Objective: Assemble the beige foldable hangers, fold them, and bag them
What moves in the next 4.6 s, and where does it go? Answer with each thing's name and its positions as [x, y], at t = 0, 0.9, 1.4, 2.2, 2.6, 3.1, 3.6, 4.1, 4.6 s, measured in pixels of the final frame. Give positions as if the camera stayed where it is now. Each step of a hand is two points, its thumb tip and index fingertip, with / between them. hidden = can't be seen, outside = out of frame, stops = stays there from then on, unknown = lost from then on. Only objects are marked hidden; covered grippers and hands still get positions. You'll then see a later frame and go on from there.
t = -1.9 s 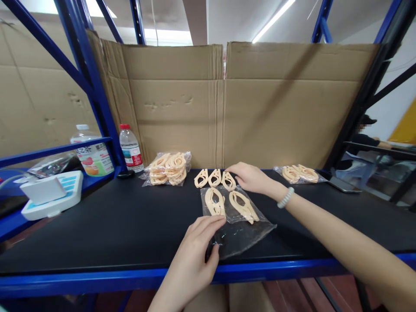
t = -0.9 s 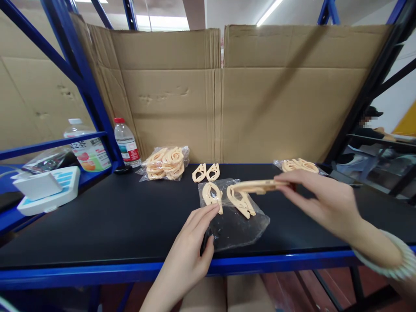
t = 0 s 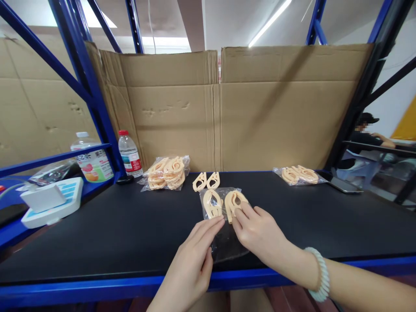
beige folded hanger: [213, 180] [216, 183] [239, 182] [234, 203] [233, 204] [233, 204] [233, 204] hidden hidden
beige folded hanger: [200, 182] [200, 182] [200, 182] [200, 182] [198, 182] [206, 182] [245, 223] [215, 207] [211, 207]
left hand: [207, 248]/[228, 222] [207, 248]/[223, 222] [209, 244]/[222, 221] [206, 242]/[219, 216] [209, 243]/[221, 218] [208, 243]/[221, 219] [209, 241]/[221, 217] [207, 240]/[220, 214] [192, 252]/[215, 230]
right hand: [238, 220]/[238, 225] [224, 180]/[214, 180] [250, 176]/[243, 177] [218, 231]/[213, 222] [218, 181]/[204, 181] [216, 180]/[211, 181] [273, 228]/[262, 223] [230, 223]/[227, 220] [272, 232]/[256, 230]

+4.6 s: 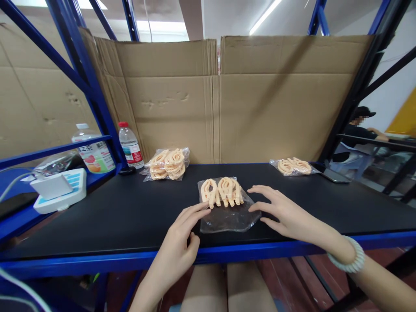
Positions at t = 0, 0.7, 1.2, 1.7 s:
clear plastic bag with beige hangers: [226, 204] [228, 214] [225, 211] [234, 228]
left hand: [194, 230]/[214, 211] [201, 219]/[205, 218] [215, 244]/[212, 233] [200, 253]/[210, 251]
right hand: [264, 213]/[251, 212] [258, 209]/[256, 205] [258, 242]/[250, 224] [274, 247]/[267, 247]

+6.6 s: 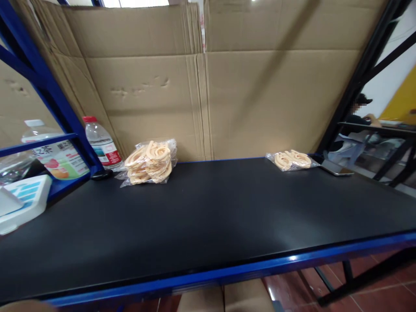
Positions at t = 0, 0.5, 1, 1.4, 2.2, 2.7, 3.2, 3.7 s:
sealed clear bag of beige hangers: [292, 160] [276, 166] [253, 175] [226, 185] [217, 192] [234, 175] [213, 190] [213, 189]

